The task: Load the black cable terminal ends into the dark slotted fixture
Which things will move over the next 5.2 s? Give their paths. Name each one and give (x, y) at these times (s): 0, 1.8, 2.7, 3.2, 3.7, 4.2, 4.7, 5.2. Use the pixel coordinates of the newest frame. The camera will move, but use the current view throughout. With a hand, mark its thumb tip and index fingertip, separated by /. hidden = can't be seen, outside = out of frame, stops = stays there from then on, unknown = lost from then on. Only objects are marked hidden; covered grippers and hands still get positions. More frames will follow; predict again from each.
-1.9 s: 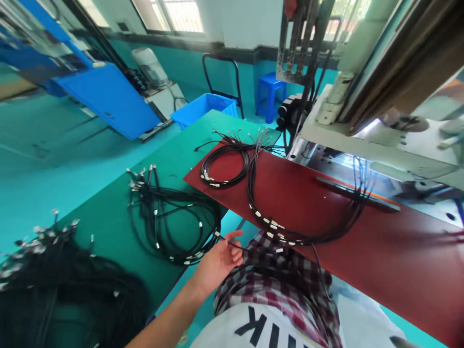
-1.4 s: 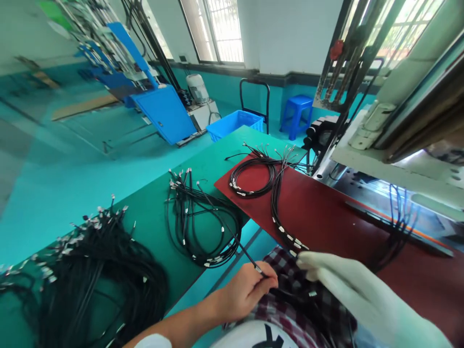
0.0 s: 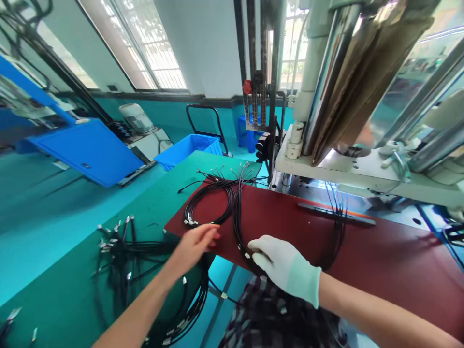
dark slotted fixture bar: (336, 214) (336, 214) (336, 214) (336, 214) (328, 214) (325, 236) (335, 229) (334, 228)
bundle of black cables with metal terminals: (210, 203) (280, 305) (318, 317) (309, 308) (307, 307) (290, 295) (285, 301) (303, 304)
left hand: (210, 230)/(212, 227) outside/(299, 332) (326, 224)/(323, 225) (361, 225)/(351, 223) (319, 217)/(314, 213) (333, 231)/(325, 246) (341, 235)/(330, 242) (342, 231)/(330, 240)
right hand: (256, 255)/(250, 249) (340, 314)/(305, 238) (379, 252)/(359, 235) (367, 241)/(351, 240) (367, 249)/(348, 253) (339, 258)/(335, 271) (327, 258)/(329, 271) (365, 262)/(360, 259)

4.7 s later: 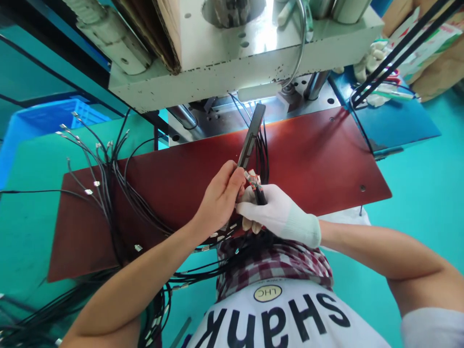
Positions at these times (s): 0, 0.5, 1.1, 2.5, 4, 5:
dark slotted fixture bar: (242, 164) (235, 167) (235, 165) (245, 172) (245, 171) (245, 175)
bundle of black cables with metal terminals: (214, 271) (231, 265) (231, 267) (217, 270) (211, 270) (216, 267)
left hand: (246, 170)/(240, 184) (241, 167)/(236, 184) (241, 167)/(237, 183) (246, 176)/(242, 189) (244, 180)/(239, 189) (241, 179)/(243, 193)
right hand: (237, 208)/(245, 218) (274, 189)/(274, 185) (262, 201)/(268, 193) (250, 199)/(254, 210) (246, 199)/(249, 198) (256, 193)/(259, 201)

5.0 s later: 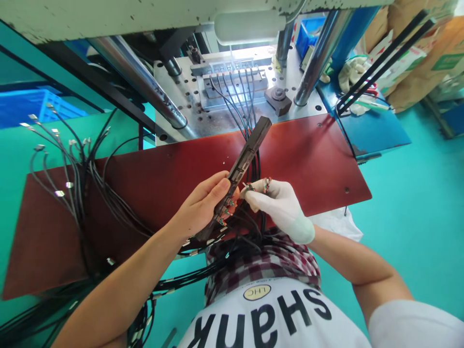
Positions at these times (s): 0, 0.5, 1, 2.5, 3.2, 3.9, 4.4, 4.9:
dark slotted fixture bar: (236, 177) (235, 180) (235, 182) (235, 188) (231, 186) stops
left hand: (231, 181)/(234, 195) (233, 183)/(234, 194) (232, 184)/(235, 196) (238, 192)/(231, 202) (231, 189)/(229, 197) (228, 191)/(227, 201) (234, 193)/(227, 201) (229, 192)/(227, 201)
right hand: (247, 195)/(250, 203) (239, 195)/(255, 210) (241, 200)/(249, 213) (243, 196)/(246, 197) (251, 200)/(255, 188) (249, 182)/(249, 196) (247, 185)/(252, 193) (275, 180)/(268, 178)

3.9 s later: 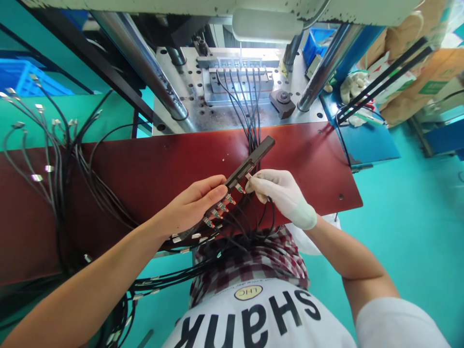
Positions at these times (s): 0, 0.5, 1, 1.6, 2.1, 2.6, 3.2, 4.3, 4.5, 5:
right hand: (252, 181)/(250, 195) (249, 184)/(253, 192) (277, 181)/(269, 179) (256, 178)/(261, 185) (256, 179)/(264, 186) (256, 180)/(264, 186) (257, 178)/(258, 178) (254, 185)/(255, 185) stops

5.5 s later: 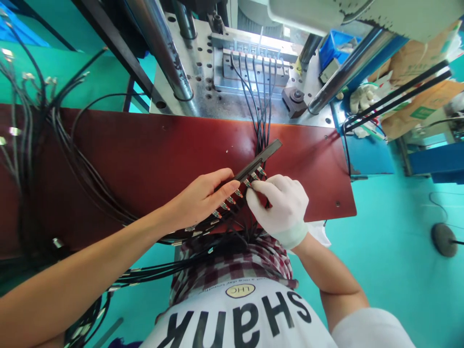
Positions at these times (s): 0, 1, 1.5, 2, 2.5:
bundle of black cables with metal terminals: (185, 264) (167, 271) (165, 271) (178, 266) (180, 270)
right hand: (254, 189)/(254, 188) (237, 208)/(238, 199) (226, 222)/(229, 211) (230, 215)/(231, 209) (263, 180)/(263, 179)

